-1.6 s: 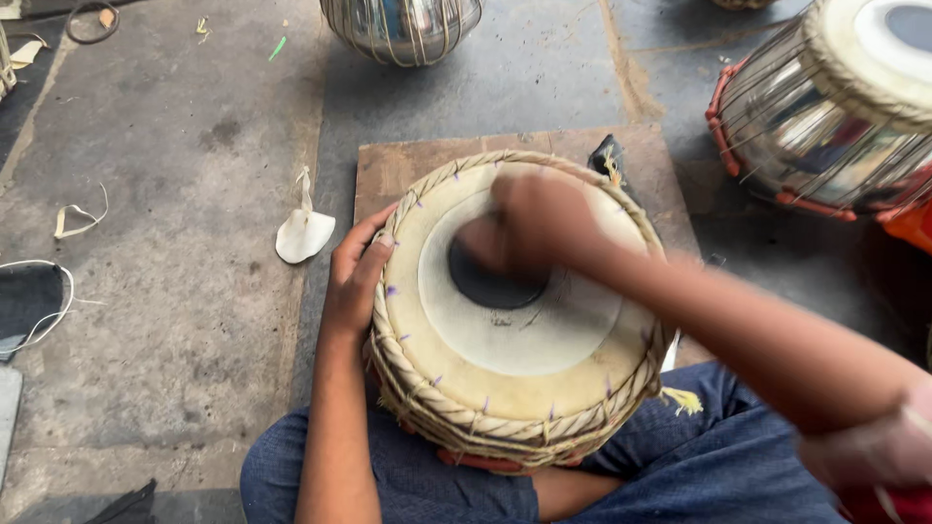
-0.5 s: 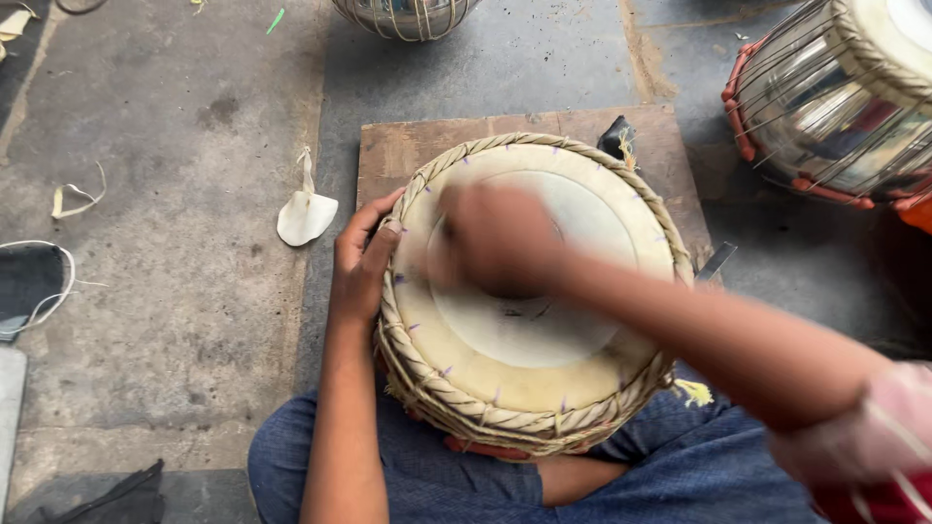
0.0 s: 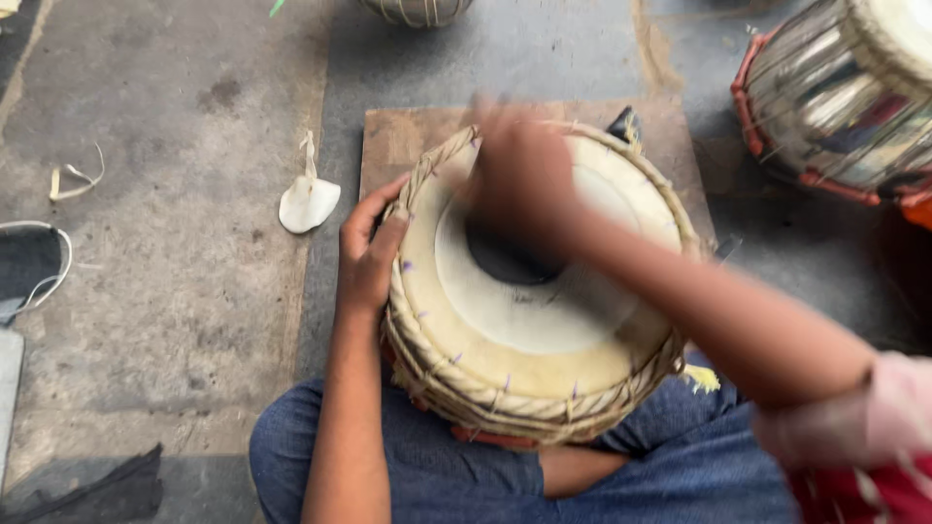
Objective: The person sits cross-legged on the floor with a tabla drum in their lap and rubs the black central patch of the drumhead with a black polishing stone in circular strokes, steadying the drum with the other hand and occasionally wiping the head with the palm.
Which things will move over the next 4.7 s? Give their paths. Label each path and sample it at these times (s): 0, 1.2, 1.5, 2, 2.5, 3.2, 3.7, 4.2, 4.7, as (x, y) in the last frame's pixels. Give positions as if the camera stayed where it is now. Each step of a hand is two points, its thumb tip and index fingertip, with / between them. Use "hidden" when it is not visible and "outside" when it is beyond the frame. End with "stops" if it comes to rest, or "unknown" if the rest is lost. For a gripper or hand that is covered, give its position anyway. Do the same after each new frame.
black polishing stone: hidden (493, 378) (506, 324) (526, 239) (544, 163) (569, 138) (587, 121) hidden hidden
left hand: (402, 216)/(408, 179) (397, 223)/(404, 190) (396, 219)/(400, 187) (415, 235)/(404, 194) (407, 239)/(398, 190) (361, 247)/(392, 194) (409, 235)/(399, 188) (414, 241)/(402, 197) (417, 242)/(405, 200)
right hand: (434, 189)/(485, 169) (469, 327)/(495, 265) (491, 221)/(539, 199) (470, 367)/(480, 291) (497, 182)/(542, 137) (470, 330)/(495, 275) (545, 177)/(573, 117) (476, 307)/(501, 233) (449, 329)/(460, 275)

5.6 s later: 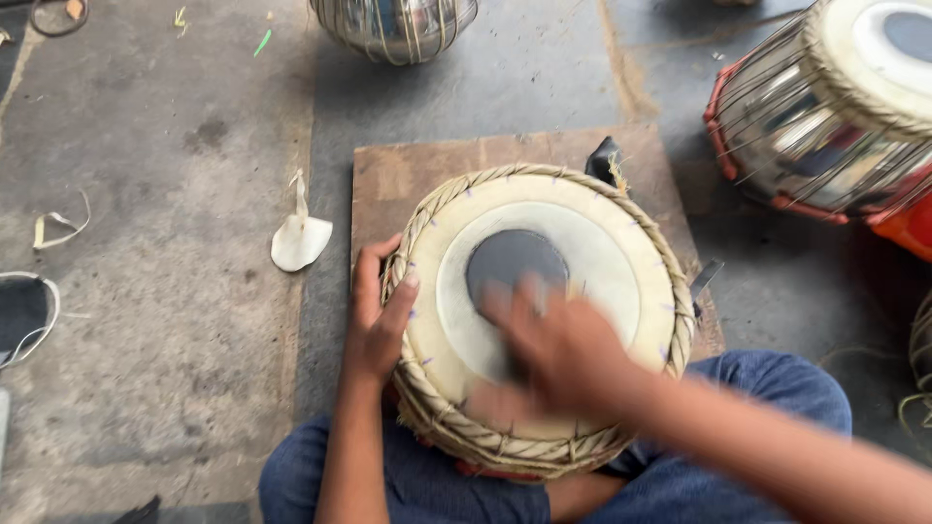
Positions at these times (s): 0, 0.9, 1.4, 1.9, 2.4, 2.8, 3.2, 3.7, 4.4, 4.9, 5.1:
black polishing stone: hidden hidden hidden (532, 175) hidden hidden hidden hidden (514, 409) (514, 351) (514, 329)
left hand: (408, 283)/(396, 245) (441, 244)/(400, 191) (461, 304)/(418, 213) (439, 264)/(392, 209) (450, 269)/(400, 218) (443, 266)/(396, 221) stops
right hand: (481, 384)/(500, 292) (500, 329)/(523, 270) (464, 349)/(507, 325) (495, 193)/(534, 184) (478, 304)/(503, 277) (476, 371)/(494, 316) (475, 368)/(500, 326) (480, 350)/(508, 310) (490, 363)/(514, 326) (516, 274)/(543, 267) (508, 317)/(523, 291)

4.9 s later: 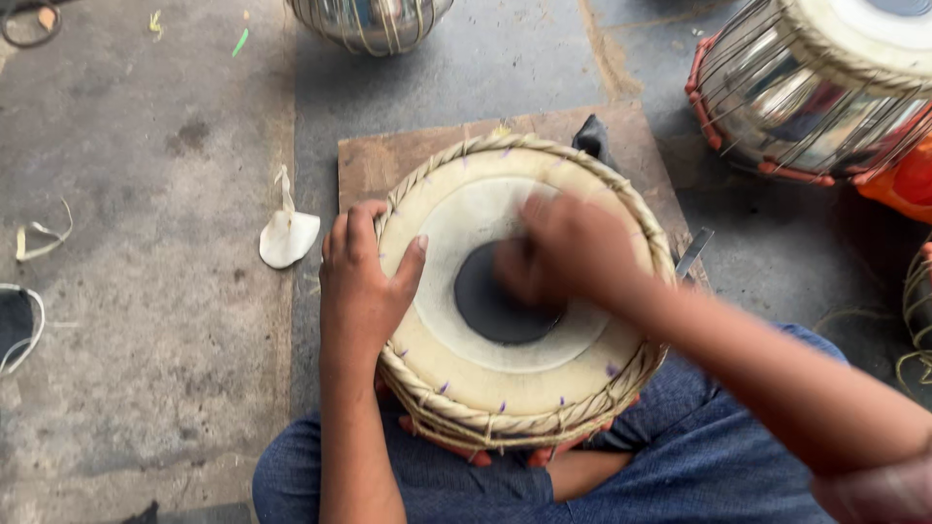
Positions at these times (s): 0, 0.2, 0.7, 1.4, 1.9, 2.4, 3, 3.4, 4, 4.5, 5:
tabla drum with braided rim and purple marks: (515, 285) (519, 287) (516, 288) (515, 289) (504, 282) (485, 286) (477, 285) (480, 278) stops
black polishing stone: (502, 325) (501, 304) (504, 325) hidden hidden hidden hidden hidden hidden hidden hidden
left hand: (424, 242)/(382, 206) (423, 243)/(380, 208) (420, 245)/(377, 212) (418, 251)/(379, 217) (438, 247)/(425, 219) (503, 258)/(485, 272) (506, 234)/(485, 226) (482, 217)/(470, 224) (506, 254)/(494, 257) (486, 233)/(469, 220) (415, 195)/(398, 177)
right hand: (502, 249)/(529, 241) (495, 292)/(509, 265) (489, 296)/(512, 277) (452, 390)/(469, 331) (482, 343)/(476, 296) (589, 227)/(602, 176) (602, 215)/(592, 179) (607, 204)/(596, 175) (613, 201)/(598, 179) (614, 200)/(598, 177) (607, 197)/(596, 173)

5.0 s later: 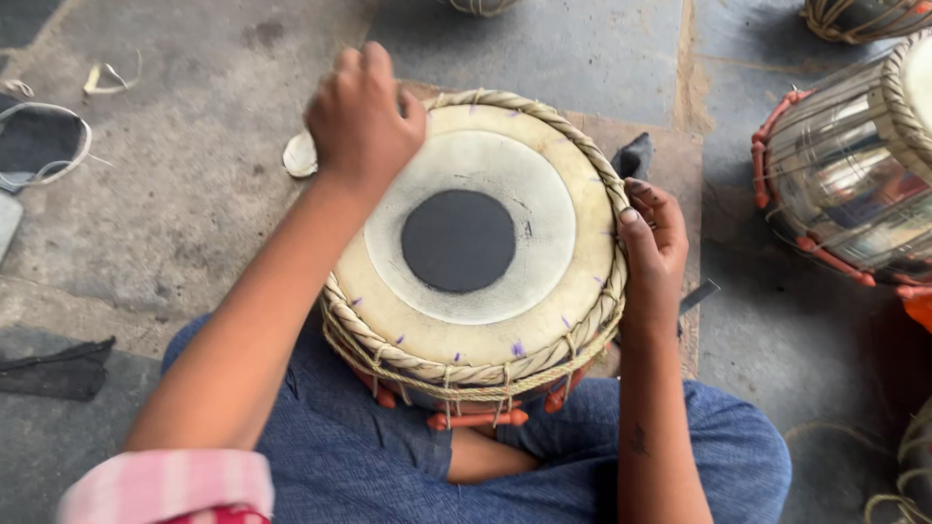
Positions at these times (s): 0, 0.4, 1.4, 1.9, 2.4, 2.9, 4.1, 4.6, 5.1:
tabla drum with braided rim and purple marks: (470, 245) (469, 244) (479, 239) (486, 246) (493, 245) (491, 251) (502, 247) (494, 244) (494, 243)
black polishing stone: hidden (362, 85) (435, 50) hidden hidden hidden hidden hidden hidden
left hand: (435, 144)/(424, 120) (455, 149)/(421, 114) (510, 133)/(480, 55) (553, 222)/(539, 160) (464, 158)/(433, 104) (427, 126)/(387, 75) (458, 190)/(423, 174) (505, 228)/(486, 163) (526, 187)/(531, 142)
right hand: (627, 214)/(625, 188) (624, 214)/(627, 194) (630, 225)/(637, 199) (633, 233)/(637, 200) (639, 232)/(641, 200) (639, 242)/(643, 206) (645, 237)/(649, 203) (646, 236)/(653, 205) (649, 229)/(657, 197)

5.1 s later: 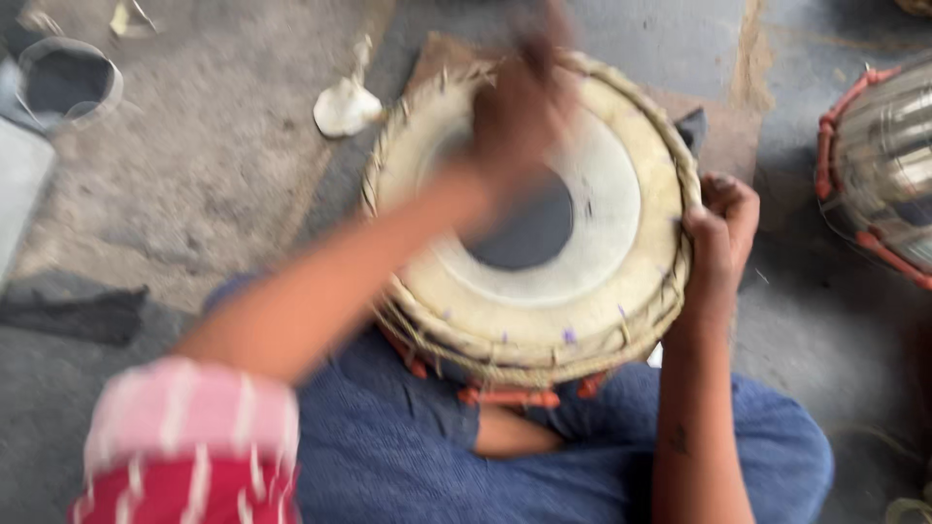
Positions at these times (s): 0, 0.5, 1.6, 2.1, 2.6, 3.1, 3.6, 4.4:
tabla drum with braided rim and purple marks: (532, 215) (531, 223) (548, 218) (545, 227) (542, 220) (559, 235) stops
black polishing stone: hidden hidden hidden hidden (545, 305) (446, 324) (604, 55) (432, 356)
left hand: (569, 159)/(581, 111) (566, 118)/(558, 55) (514, 116)/(489, 42) (589, 243)/(592, 181) (492, 148)/(453, 68) (426, 133)/(451, 118) (432, 142)/(451, 119) (427, 142)/(446, 116)
right hand: (700, 211)/(711, 178) (702, 223)/(718, 181) (706, 225)/(729, 182) (713, 233)/(730, 177) (532, 288)/(549, 268) (467, 237)/(488, 215) (525, 137)/(557, 120) (436, 299)/(471, 253)

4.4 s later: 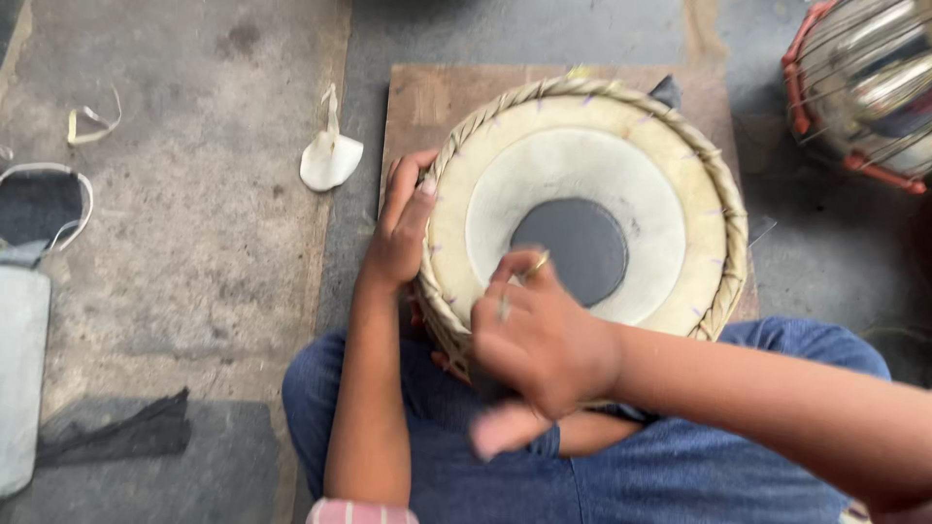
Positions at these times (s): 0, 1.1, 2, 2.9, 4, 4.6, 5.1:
tabla drum with braided rim and purple marks: (580, 240) (573, 241) (575, 276) (568, 247) (572, 247) (564, 250) (564, 250)
black polishing stone: (495, 387) (651, 99) (796, 215) (819, 231) (829, 237) (820, 233) (814, 233)
left hand: (430, 184)/(437, 153) (428, 198)/(433, 165) (435, 310)/(410, 240) (690, 495)/(626, 346) (685, 377)/(652, 263) (654, 415)/(603, 312) (611, 451)/(602, 390)
right hand: (482, 332)/(502, 279) (564, 267)/(593, 205) (906, 181)/(810, 180) (903, 205)/(814, 193) (901, 233)/(824, 206) (908, 204)/(819, 215) (901, 198)/(812, 214)

